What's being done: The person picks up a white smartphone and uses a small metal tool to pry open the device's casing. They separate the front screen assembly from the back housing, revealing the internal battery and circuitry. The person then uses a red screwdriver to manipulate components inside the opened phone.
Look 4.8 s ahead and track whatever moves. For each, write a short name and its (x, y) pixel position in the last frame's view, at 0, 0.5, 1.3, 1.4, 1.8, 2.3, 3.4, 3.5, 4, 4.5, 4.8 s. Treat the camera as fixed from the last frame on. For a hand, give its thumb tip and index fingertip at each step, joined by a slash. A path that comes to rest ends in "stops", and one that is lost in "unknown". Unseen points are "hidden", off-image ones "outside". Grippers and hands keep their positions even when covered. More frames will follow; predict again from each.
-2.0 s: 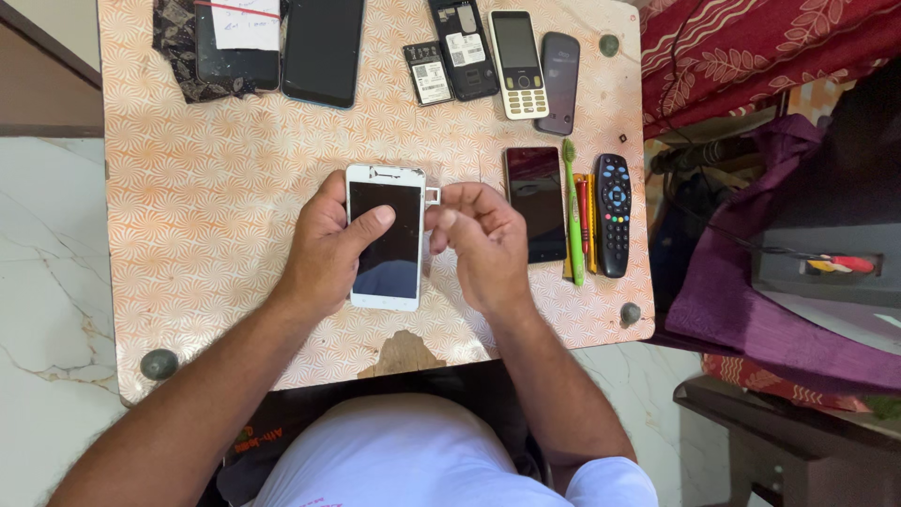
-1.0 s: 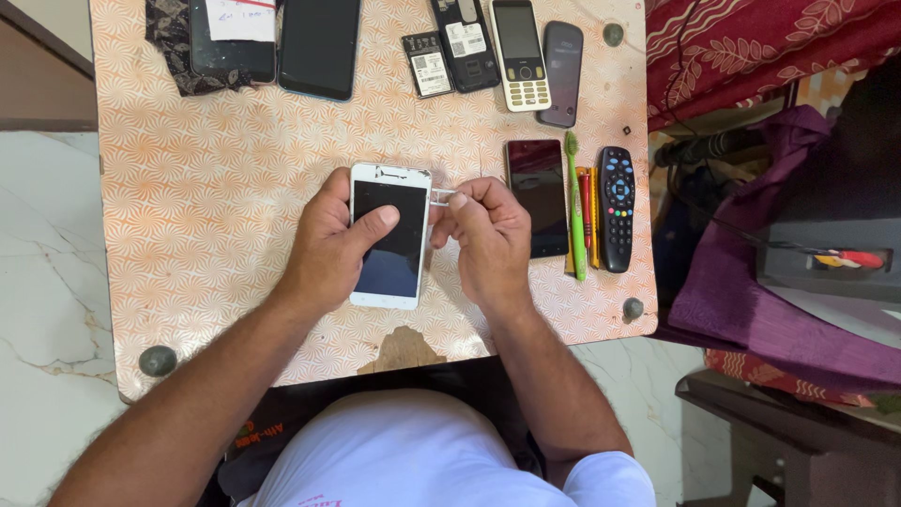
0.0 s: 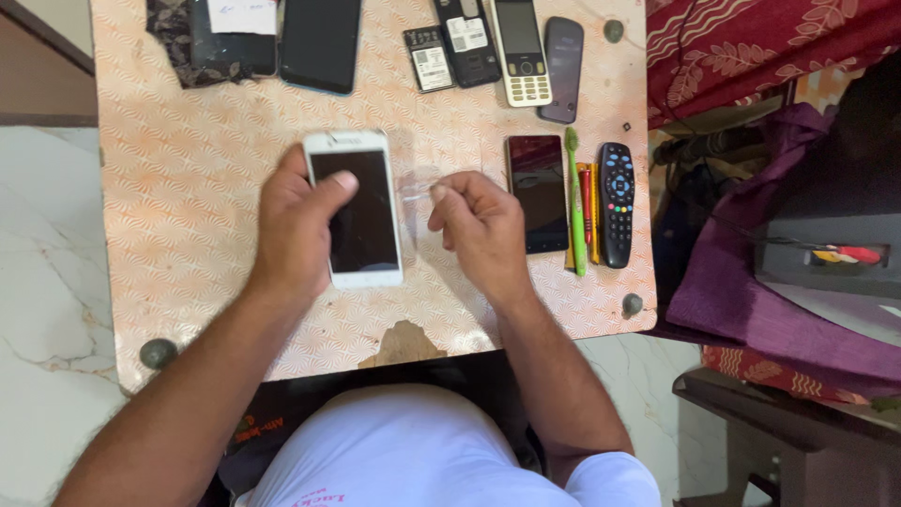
white smartphone: (356, 208) (231, 134) (484, 200) (472, 213) (441, 239) (427, 258) (433, 270) (432, 270) (420, 266) (425, 268) (421, 258)
small white SIM tray: (417, 190) (372, 197) (296, 209) (301, 203) hidden hidden (267, 206) stops
left hand: (349, 182)/(350, 152) (196, 116)/(184, 80) (305, 223)/(300, 202) (301, 221)/(305, 195) (295, 218)/(310, 213) (400, 251)/(385, 220) (406, 253)/(392, 246) (409, 255)/(394, 245) (407, 254)/(390, 230) (419, 254)/(393, 242) (429, 273)/(411, 254)
right hand: (440, 191)/(432, 197) (346, 175)/(343, 177) (461, 264)/(497, 165) (455, 276)/(489, 179) (428, 302)/(446, 199) (432, 325)/(418, 217) (429, 329)/(426, 231) (428, 327)/(426, 232) (417, 320)/(419, 226) (438, 255)/(418, 209) (435, 250)/(422, 204)

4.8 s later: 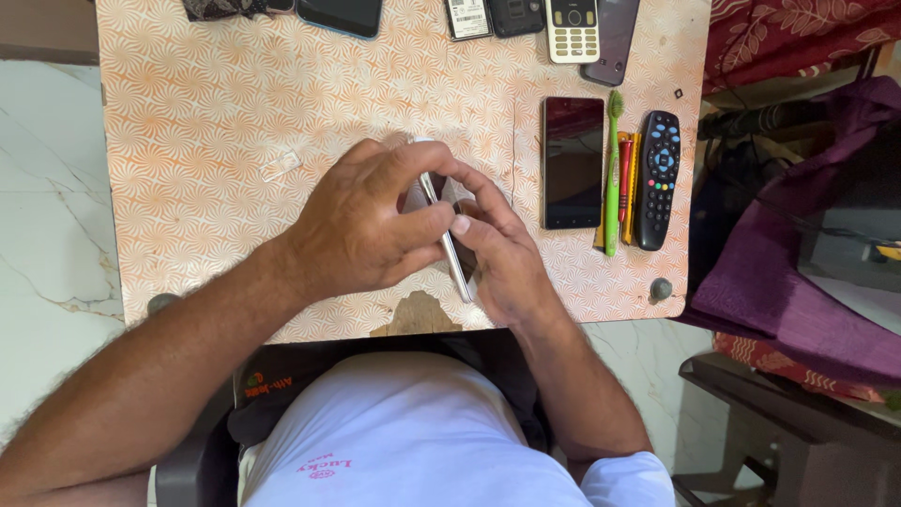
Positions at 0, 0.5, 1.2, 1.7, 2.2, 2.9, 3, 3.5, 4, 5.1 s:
white smartphone: (445, 230) (441, 215) (455, 221) (445, 254) (444, 274) (455, 249) (457, 252) (450, 247) (451, 246) (445, 236)
left hand: (452, 248)/(435, 226) (459, 273)/(463, 235) (466, 262)/(446, 216) (429, 257)/(407, 220) (443, 288)/(394, 236) (443, 245)/(416, 191) (439, 236)/(415, 181) (425, 205)/(414, 164) (431, 216)/(412, 176) (421, 210)/(422, 208)
right hand: (460, 222)/(448, 170) (458, 213)/(438, 169) (462, 237)/(446, 160) (467, 324)/(435, 204) (477, 336)/(428, 231) (467, 310)/(433, 192) (466, 303)/(439, 187) (445, 283)/(429, 183) (440, 286)/(433, 177) (453, 220)/(442, 174)

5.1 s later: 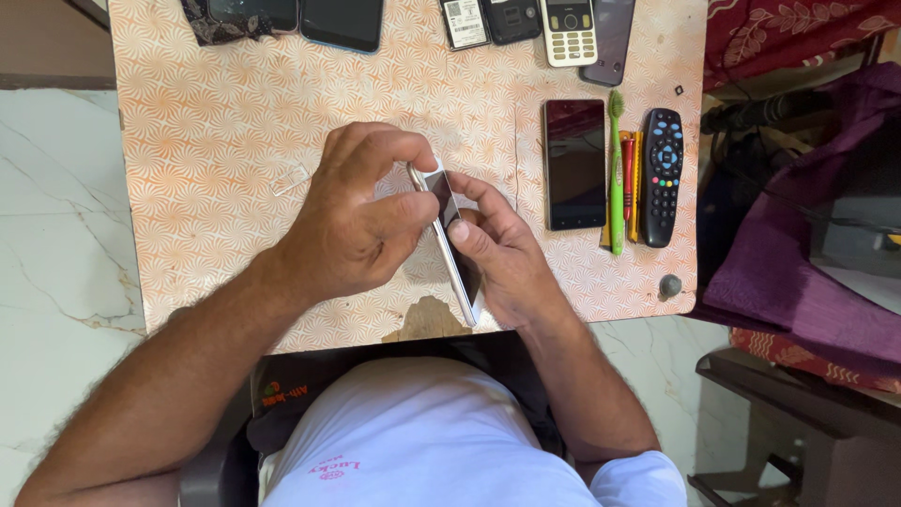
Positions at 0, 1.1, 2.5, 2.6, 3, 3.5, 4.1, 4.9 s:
white smartphone: (450, 242) (446, 250) (449, 257) (449, 257) (446, 257) (443, 254) (439, 224) (425, 192)
left hand: (425, 218)/(426, 216) (463, 290)/(424, 206) (460, 307)/(437, 236) (471, 309)/(444, 236) (468, 320)/(443, 241) (467, 331)/(457, 245) (472, 308)/(446, 279) (476, 299)/(458, 284)
right hand: (458, 226)/(446, 181) (452, 235)/(429, 183) (449, 229)/(431, 187) (448, 228)/(429, 188) (446, 227)/(428, 183) (446, 219)/(428, 183) (454, 205)/(439, 173) (456, 197)/(426, 171)

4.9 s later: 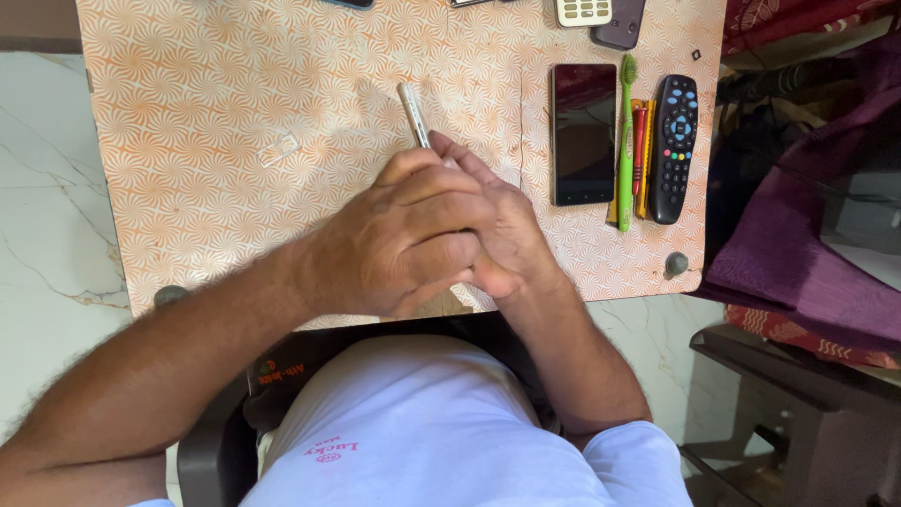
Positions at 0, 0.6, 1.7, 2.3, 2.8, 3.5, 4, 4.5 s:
white smartphone: (431, 162) (470, 225) (505, 243) (502, 233) (490, 213) stops
left hand: (484, 275)/(465, 258) (460, 242)/(427, 178) (502, 265)/(456, 214) (493, 242)/(511, 166) (490, 249)/(438, 198) (486, 239)/(438, 191) (488, 243)/(438, 193) (492, 229)/(436, 229)
right hand: (463, 169)/(431, 141) (465, 216)/(432, 137) (487, 243)/(466, 173) (542, 276)/(474, 180) (520, 256)/(469, 169) (508, 251)/(475, 162) (505, 245)/(475, 160) (507, 241)/(470, 165)

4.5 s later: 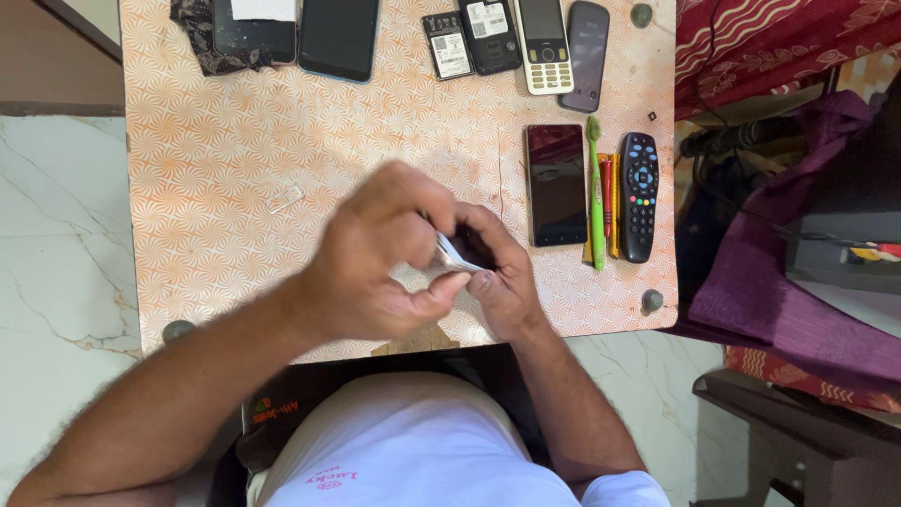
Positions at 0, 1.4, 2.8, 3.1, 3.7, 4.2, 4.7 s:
white smartphone: (462, 249) (449, 268) (455, 258) (453, 258) (454, 254) (448, 230) (454, 225)
left hand: (463, 269)/(411, 269) (447, 274)/(410, 247) (460, 258)/(431, 235) (457, 280)/(432, 231) (475, 325)/(445, 248) (487, 321)/(453, 267) (507, 326)/(463, 277)
right hand: (480, 279)/(448, 213) (461, 305)/(433, 235) (464, 273)/(433, 207) (478, 213)/(437, 197) (482, 210)/(448, 183) (480, 209)/(450, 180) (477, 219)/(443, 185)

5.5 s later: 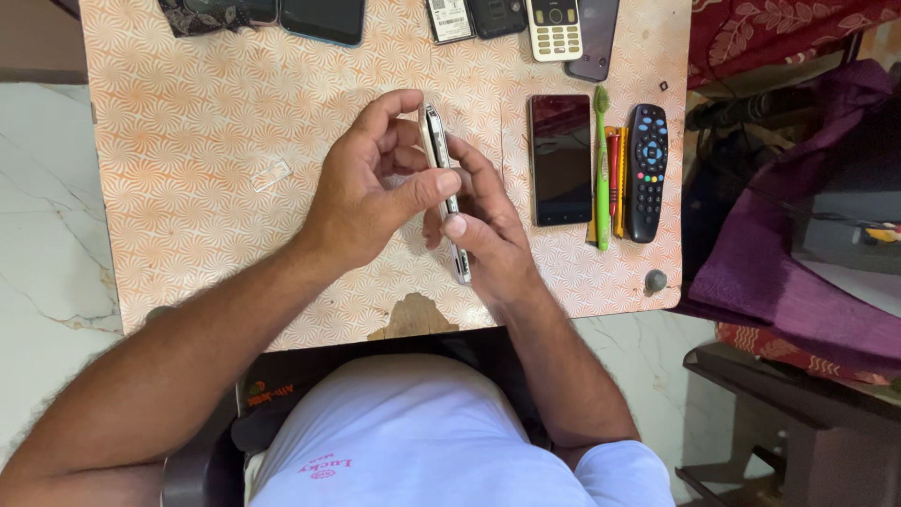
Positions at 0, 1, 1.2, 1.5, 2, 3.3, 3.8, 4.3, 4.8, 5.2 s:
white smartphone: (449, 194) (483, 206) (495, 199) (503, 166) (456, 185) (468, 185) (457, 183) (453, 191) (447, 189) (444, 192)
gold phone back cover: (439, 192) (477, 206) (475, 202) (478, 174) (427, 185) (230, 121) (201, 161) (176, 145) stops
left hand: (452, 178)/(424, 95) (481, 260)/(534, 272) (463, 265)/(522, 213) (456, 298)/(506, 183) (447, 171)/(423, 137) (219, 60)/(223, 55) (187, 118)/(144, 84) (263, 161)/(279, 144) (280, 159)/(294, 159) (211, 134)/(209, 128)
right hand: (451, 226)/(446, 138) (519, 192)/(469, 164) (518, 183)/(456, 176) (522, 157)/(461, 145) (445, 196)/(447, 130) (502, 165)/(445, 141) (490, 163)/(429, 148) (486, 170)/(429, 151) (485, 168)/(420, 149) (479, 168)/(413, 157)

